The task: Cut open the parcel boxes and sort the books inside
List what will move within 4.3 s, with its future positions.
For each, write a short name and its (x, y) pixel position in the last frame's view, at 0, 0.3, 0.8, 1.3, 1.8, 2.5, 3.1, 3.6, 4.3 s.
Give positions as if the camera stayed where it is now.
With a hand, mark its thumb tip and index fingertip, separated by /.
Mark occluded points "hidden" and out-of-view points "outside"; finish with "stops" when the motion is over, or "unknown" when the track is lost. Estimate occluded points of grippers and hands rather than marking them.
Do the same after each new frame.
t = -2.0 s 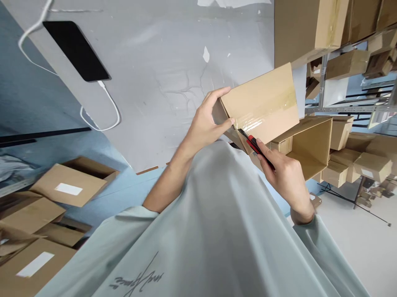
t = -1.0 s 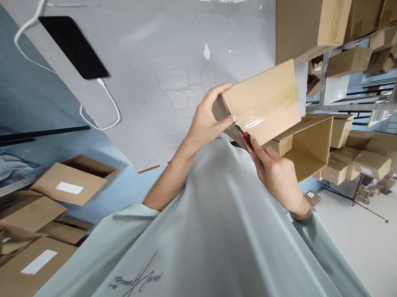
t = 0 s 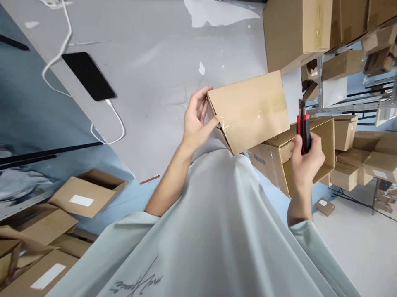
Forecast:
taped cardboard parcel box: (248, 112) (252, 110) (258, 103) (259, 100) (259, 101) (254, 103) (258, 103) (221, 118) (240, 111)
red and black utility knife: (303, 129) (296, 110) (296, 112) (292, 110) (290, 111) (288, 108) (292, 123) (260, 108) (283, 100)
left hand: (226, 120)/(214, 86) (226, 107)/(211, 78) (286, 87)/(281, 74) (285, 87)/(282, 74) (285, 88)/(282, 74) (279, 86)/(278, 74) (280, 89)/(277, 75) (205, 116)/(176, 99) (202, 114)/(200, 115)
right hand: (296, 138)/(300, 131) (293, 117)/(293, 113) (299, 120)/(295, 105) (295, 119)/(292, 102) (294, 119)/(289, 105) (289, 122)/(291, 98) (302, 138)/(295, 120) (255, 103)/(257, 110) (279, 104)/(282, 108)

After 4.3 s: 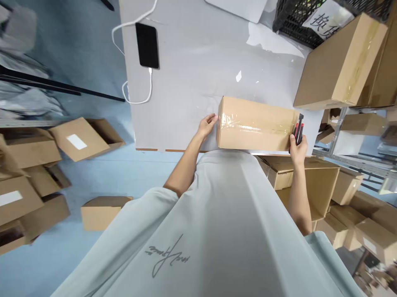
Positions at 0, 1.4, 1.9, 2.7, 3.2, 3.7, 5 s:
taped cardboard parcel box: (256, 125) (242, 123) (248, 124) (255, 124) (246, 117) (240, 116) (253, 127)
red and black utility knife: (298, 132) (236, 126) (227, 124) (263, 135) (240, 127) (233, 127) (316, 129)
left hand: (221, 115)/(219, 115) (224, 135)/(225, 115) (223, 135)/(225, 114) (225, 133)/(223, 115) (223, 131)/(223, 115) (221, 130)/(224, 116) (226, 133)/(220, 114)
right hand: (293, 134)/(295, 139) (240, 129)/(241, 122) (233, 129)/(235, 123) (267, 138)/(262, 134) (246, 130)/(239, 122) (241, 130)/(234, 122) (308, 132)/(305, 131)

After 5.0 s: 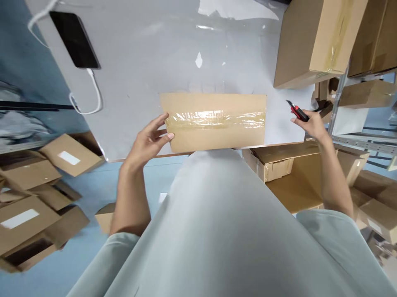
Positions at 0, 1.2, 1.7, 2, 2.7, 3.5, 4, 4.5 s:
taped cardboard parcel box: (216, 122) (225, 124) (201, 129) (198, 129) (193, 127) (197, 133) (204, 127) (211, 131)
red and black utility knife: (298, 112) (274, 127) (244, 140) (168, 151) (162, 138) (171, 175) (163, 140) (171, 153)
right hand: (288, 117)/(288, 116) (261, 132)/(267, 120) (228, 151)/(243, 130) (162, 166)/(171, 136) (165, 170)/(170, 133) (173, 202)/(178, 167) (167, 167)/(171, 131) (173, 185)/(174, 148)

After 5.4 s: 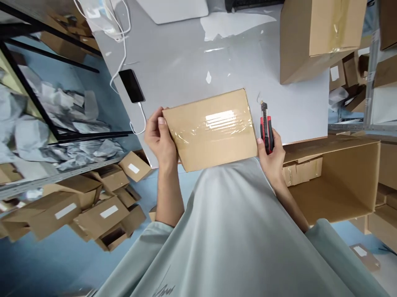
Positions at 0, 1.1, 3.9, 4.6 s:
taped cardboard parcel box: (211, 130) (209, 139) (219, 123) (212, 122)
red and black utility knife: (266, 130) (257, 140) (287, 113) (277, 121)
left hand: (164, 118)/(163, 110) (249, 109)/(251, 102) (162, 121)/(169, 119) (202, 147)/(206, 149)
right hand: (260, 138)/(266, 126) (260, 150)/(261, 132) (273, 114)/(277, 119) (247, 118)/(244, 105)

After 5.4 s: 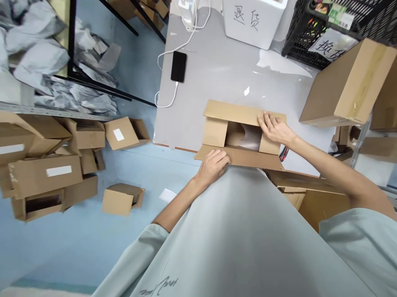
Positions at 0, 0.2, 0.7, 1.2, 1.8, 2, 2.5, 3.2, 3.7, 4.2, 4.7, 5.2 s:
yellow and blue cartoon book: hidden hidden hidden hidden (275, 135) (275, 134) (264, 136) (258, 127) (304, 138) (250, 125) (205, 83) (242, 94)
left hand: (223, 159)/(228, 164) (224, 160)/(229, 166) (224, 162)/(228, 169) (234, 164)/(230, 165) (268, 144)/(272, 143) (269, 140)/(271, 142) (263, 138)/(262, 141) (243, 124)/(248, 124) (243, 141)/(255, 117) (210, 122)/(230, 108) (187, 101)/(192, 94) (228, 139)/(228, 113)
right hand: (262, 132)/(257, 118) (266, 122)/(262, 115) (266, 89)/(266, 91) (257, 147)/(259, 148) (291, 150)/(284, 148) (292, 150)/(285, 148) (291, 150)/(282, 147) (270, 143)/(273, 128) (292, 150)/(293, 150) (240, 140)/(251, 144) (239, 116)/(249, 99) (243, 124)/(245, 110)

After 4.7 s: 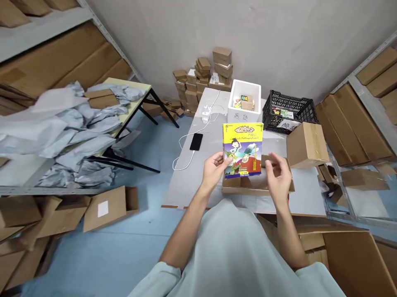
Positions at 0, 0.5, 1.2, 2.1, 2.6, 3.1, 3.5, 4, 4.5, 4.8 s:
yellow and blue cartoon book: (243, 150) (262, 152) (246, 151) (247, 150) (250, 152) (251, 153) (254, 157) (247, 155) (253, 151) (255, 156)
left hand: (237, 158)/(233, 156) (259, 174)/(258, 161) (240, 163)/(239, 160) (259, 181)/(263, 180) (261, 182)/(263, 182) (263, 183)/(265, 184) (235, 158)/(233, 153) (239, 161)/(236, 163) (246, 169)/(243, 160) (236, 160)/(235, 160)
right hand: (262, 162)/(263, 154) (267, 164)/(263, 159) (263, 165)/(264, 153) (256, 161)/(252, 165) (258, 162)/(254, 166) (258, 164)/(254, 169) (265, 165)/(257, 165) (259, 164)/(259, 158) (256, 161)/(256, 160) (264, 164)/(261, 161)

